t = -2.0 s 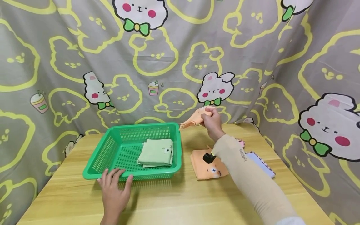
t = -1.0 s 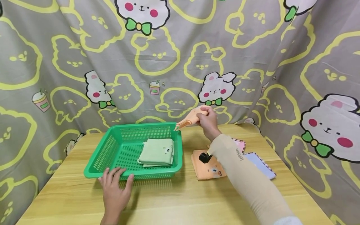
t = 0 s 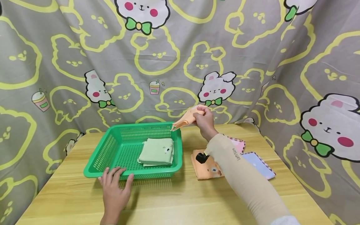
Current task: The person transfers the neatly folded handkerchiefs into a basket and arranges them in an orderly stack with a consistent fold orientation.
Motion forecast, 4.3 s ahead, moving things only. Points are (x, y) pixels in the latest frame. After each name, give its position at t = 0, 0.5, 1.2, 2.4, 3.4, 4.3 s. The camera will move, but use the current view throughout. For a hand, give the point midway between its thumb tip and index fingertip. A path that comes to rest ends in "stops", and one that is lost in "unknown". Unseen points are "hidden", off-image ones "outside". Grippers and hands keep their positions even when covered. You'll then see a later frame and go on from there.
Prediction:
folded orange handkerchief: (188, 117) (186, 118) (183, 119) (178, 120) (174, 122) (168, 125)
right hand: (195, 112) (193, 112) (190, 113) (183, 114) (179, 116) (175, 119)

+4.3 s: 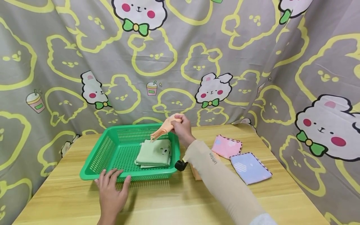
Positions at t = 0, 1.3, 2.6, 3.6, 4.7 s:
folded orange handkerchief: (166, 126) (158, 127) (152, 130) (147, 136) (146, 146)
right hand: (172, 120) (166, 119) (158, 124) (150, 131) (149, 139)

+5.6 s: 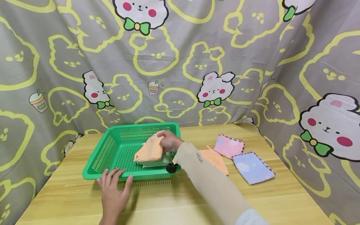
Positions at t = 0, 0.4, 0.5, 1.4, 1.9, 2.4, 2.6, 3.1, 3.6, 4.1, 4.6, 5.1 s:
right hand: (158, 142) (159, 143) (159, 143) (156, 142) (156, 144) (157, 139) (157, 138) (157, 133) (156, 139) (157, 136) (165, 134) (176, 131)

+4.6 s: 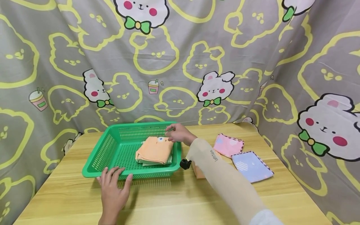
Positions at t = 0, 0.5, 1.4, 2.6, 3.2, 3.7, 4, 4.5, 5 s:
folded pink handkerchief: (228, 145) (228, 145) (228, 145) (226, 146) (228, 146) (226, 142) (225, 141) (224, 141) (224, 139)
right hand: (164, 133) (176, 130) (202, 131) (235, 143) (243, 151) (236, 145) (233, 150) (232, 150) (231, 144)

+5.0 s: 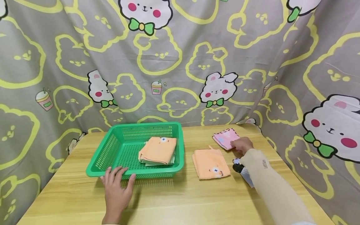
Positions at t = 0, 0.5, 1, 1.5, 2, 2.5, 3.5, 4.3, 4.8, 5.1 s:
folded pink handkerchief: (227, 139) (226, 139) (227, 139) (227, 137) (227, 134) (225, 132) (220, 128) (215, 126) (210, 125) (209, 124)
right hand: (234, 145) (235, 145) (235, 141) (235, 138) (235, 134) (232, 131) (226, 128) (221, 125) (216, 123) (214, 123)

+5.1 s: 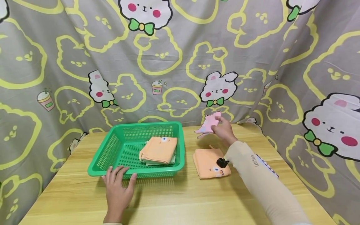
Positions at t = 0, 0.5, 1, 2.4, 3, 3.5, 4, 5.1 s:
folded pink handkerchief: (209, 124) (206, 123) (204, 121) (197, 118) (193, 117) (187, 117) (183, 118) (173, 120)
right hand: (215, 122) (212, 121) (210, 120) (202, 116) (197, 115) (192, 115) (187, 115) (176, 117)

